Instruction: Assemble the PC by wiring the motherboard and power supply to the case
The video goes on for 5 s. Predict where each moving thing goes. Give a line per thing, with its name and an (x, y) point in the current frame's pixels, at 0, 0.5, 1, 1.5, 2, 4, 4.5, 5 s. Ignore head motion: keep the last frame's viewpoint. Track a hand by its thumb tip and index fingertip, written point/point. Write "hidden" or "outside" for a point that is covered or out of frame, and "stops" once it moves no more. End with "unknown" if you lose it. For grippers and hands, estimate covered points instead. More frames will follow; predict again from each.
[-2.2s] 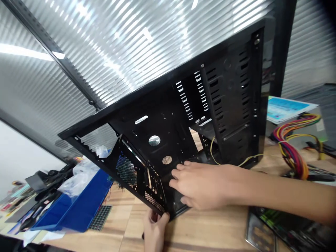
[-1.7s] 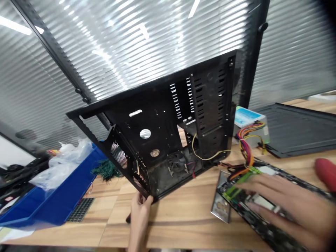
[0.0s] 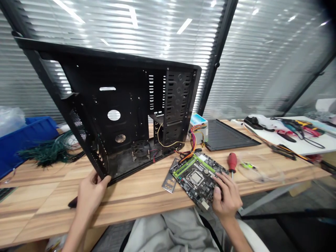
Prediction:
black and green motherboard: (198, 179) (198, 179) (198, 179) (198, 179) (198, 179) (183, 176) (197, 180) (201, 179)
multicolored power cable bundle: (193, 141) (193, 141) (193, 141) (193, 141) (193, 141) (187, 134) (195, 137) (197, 139)
left hand: (109, 176)/(104, 178) (108, 178)/(102, 183) (109, 178)/(102, 183) (108, 178)/(102, 183) (108, 177)/(102, 183) (116, 183)/(107, 192) (173, 164)/(175, 150) (162, 159)/(161, 158)
right hand: (217, 188)/(213, 178) (218, 188)/(213, 178) (218, 188)/(213, 178) (218, 188)/(213, 177) (197, 157)/(195, 151) (180, 118)/(178, 123) (204, 121)/(200, 129) (207, 130)/(200, 135)

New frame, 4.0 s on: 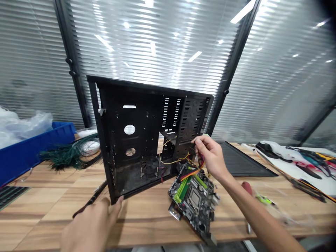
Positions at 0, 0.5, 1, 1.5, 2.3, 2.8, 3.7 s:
black and green motherboard: (194, 200) (209, 207) (214, 208) (208, 208) stops
multicolored power cable bundle: (200, 155) (209, 159) (211, 161) (204, 167) (198, 170) (196, 168) (204, 164)
black SSD with label: hidden hidden (157, 177) (147, 206) (151, 208) (148, 207) (150, 196)
left hand: (125, 197)/(115, 206) (182, 185)/(186, 170) (174, 178)/(172, 177) (166, 189)/(159, 188) (172, 188)/(164, 188) (171, 187)/(160, 184) (204, 159)/(203, 158)
right hand: (195, 139)/(192, 144) (220, 145)/(214, 152) (221, 153)/(213, 158) (211, 177)/(206, 167) (202, 183)/(197, 182) (202, 184)/(198, 181) (207, 181)/(201, 180)

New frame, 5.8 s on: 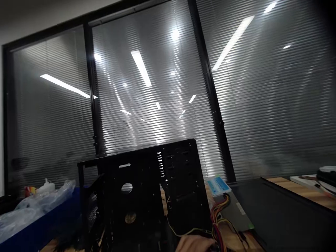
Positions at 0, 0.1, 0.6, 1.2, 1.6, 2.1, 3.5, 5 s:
multicolored power cable bundle: (218, 230) (218, 228) (215, 218) (212, 244) (213, 240) (214, 225) (211, 231) (218, 249)
thin yellow case wire: (180, 235) (180, 235) (169, 223) (166, 219) (168, 229) (170, 231) (175, 229) (183, 233)

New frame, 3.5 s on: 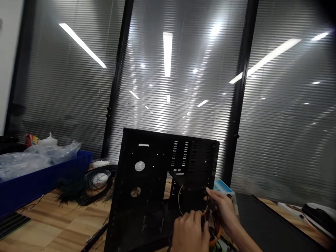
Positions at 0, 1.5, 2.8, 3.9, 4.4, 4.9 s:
multicolored power cable bundle: (215, 224) (218, 240) (214, 244) stops
black CPU cooler fan: (157, 218) (157, 218) hidden (168, 217) outside outside
thin yellow case wire: (182, 213) (183, 222) (184, 221) (174, 216) (175, 215) (176, 213)
left hand: (205, 226)/(206, 218) (205, 239)/(205, 239) (174, 193)/(171, 203) (175, 224)/(167, 205) outside/(140, 239) outside
right hand: (207, 190)/(207, 199) (207, 201)/(207, 213) (203, 212)/(206, 228) (204, 211)/(206, 223) stops

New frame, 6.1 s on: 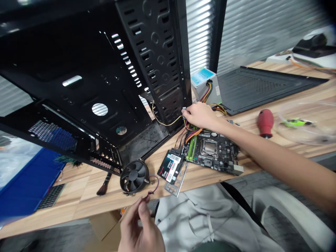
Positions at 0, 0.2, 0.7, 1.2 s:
left hand: (141, 205)/(137, 201) (134, 207)/(138, 205) (144, 198)/(146, 199) (161, 192)/(156, 194)

